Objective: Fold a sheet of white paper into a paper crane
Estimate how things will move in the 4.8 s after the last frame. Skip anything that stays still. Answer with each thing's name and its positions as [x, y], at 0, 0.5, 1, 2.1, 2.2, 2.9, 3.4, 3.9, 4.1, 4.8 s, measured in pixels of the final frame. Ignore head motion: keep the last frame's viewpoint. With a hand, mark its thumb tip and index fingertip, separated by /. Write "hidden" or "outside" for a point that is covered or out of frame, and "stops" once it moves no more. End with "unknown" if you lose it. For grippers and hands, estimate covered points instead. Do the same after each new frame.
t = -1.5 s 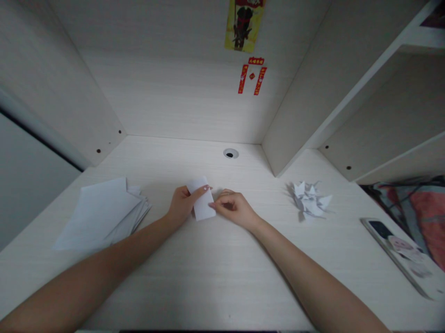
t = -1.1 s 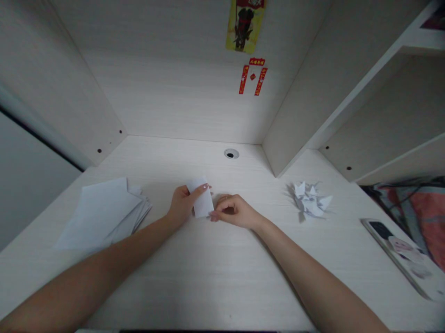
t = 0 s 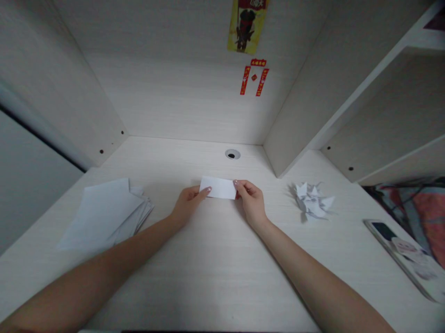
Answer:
folded white paper: [218, 188] [222, 188] [222, 188] [219, 187] [219, 186] [220, 195] [221, 197] [222, 194] [222, 193] [222, 189]
left hand: [211, 189]/[206, 202] [206, 184]/[212, 198] [206, 184]/[214, 198] [205, 183]/[204, 175] [206, 185]/[203, 172] [215, 194]/[212, 181] [211, 191]/[216, 184] [220, 205]/[216, 178] [219, 200]/[215, 181] [217, 196]/[213, 180]
right hand: [236, 183]/[233, 188] [242, 180]/[236, 182] [243, 180]/[235, 180] [235, 186]/[241, 168] [236, 185]/[240, 169] [231, 188]/[230, 178] [231, 188]/[231, 178] [233, 186]/[233, 177] [233, 187]/[232, 178] [220, 200]/[222, 187]

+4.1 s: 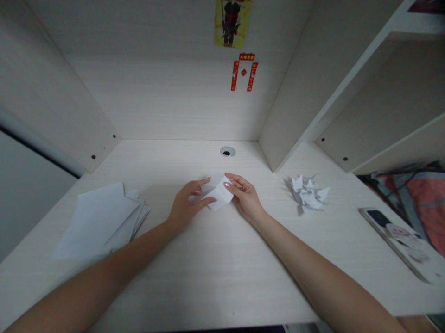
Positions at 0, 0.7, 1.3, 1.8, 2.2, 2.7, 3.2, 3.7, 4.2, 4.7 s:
left hand: [214, 199]/[210, 180] [212, 195]/[208, 179] [211, 194]/[208, 181] [209, 193]/[208, 181] [210, 194]/[208, 180] [208, 194]/[209, 189] [205, 189]/[206, 184] [214, 200]/[215, 199] [211, 194]/[214, 197] [213, 197]/[215, 201]
right hand: [228, 185]/[227, 177] [215, 199]/[216, 186] [213, 203]/[214, 189] [214, 202]/[219, 181] [218, 197]/[224, 179] [213, 204]/[218, 180] [214, 197]/[217, 191] [219, 191]/[221, 192] [219, 191]/[216, 190] [219, 190]/[218, 193]

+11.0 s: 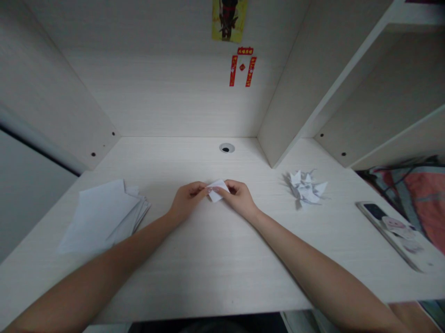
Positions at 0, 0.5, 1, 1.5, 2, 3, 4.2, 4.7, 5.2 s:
folded white paper: [218, 191] [220, 193] [221, 194] [221, 196] [220, 197] [220, 196] [216, 195] [216, 185] [211, 181]
left hand: [211, 190]/[211, 194] [214, 195]/[213, 201] [214, 196]/[215, 201] [213, 197]/[215, 202] [213, 196]/[214, 203] [214, 195]/[213, 204] [211, 192]/[208, 200] [213, 192]/[212, 189] [208, 184]/[209, 183]

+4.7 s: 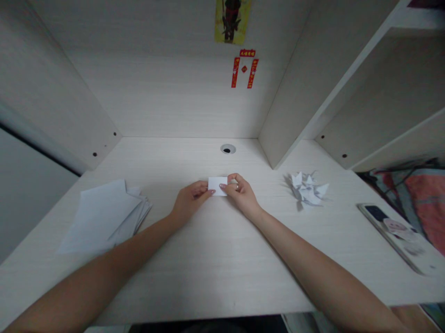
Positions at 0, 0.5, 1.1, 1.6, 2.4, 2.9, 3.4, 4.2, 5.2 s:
left hand: [214, 192]/[214, 190] [210, 185]/[211, 183] [209, 185]/[211, 184] [211, 187]/[211, 181] [210, 191]/[212, 186] [211, 190]/[212, 187] [212, 190]/[213, 187] [212, 191]/[211, 183] [212, 190]/[206, 174]
right hand: [222, 186]/[228, 184] [224, 187]/[222, 179] [222, 189]/[220, 180] [218, 196]/[216, 189] [217, 196]/[216, 190] [219, 193]/[216, 189] [220, 189]/[219, 190] [220, 188]/[218, 187] [220, 188]/[221, 187]

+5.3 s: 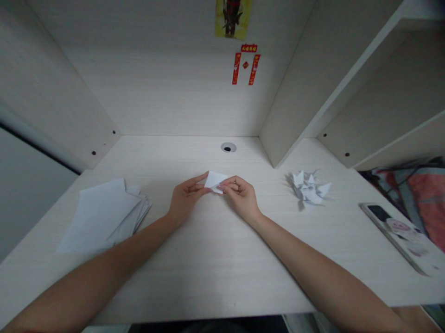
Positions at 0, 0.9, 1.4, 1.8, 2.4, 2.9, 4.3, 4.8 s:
left hand: [212, 189]/[206, 173] [212, 189]/[207, 175] [212, 190]/[208, 176] [214, 191]/[213, 181] [212, 188]/[211, 183] [212, 189]/[211, 184] [213, 189]/[212, 184] [217, 194]/[215, 189]
right hand: [220, 187]/[222, 187] [220, 186]/[223, 186] [221, 186]/[224, 184] [219, 188]/[222, 184] [219, 189]/[221, 189] [219, 189]/[229, 182] [219, 188]/[229, 188] [221, 185]/[232, 188]

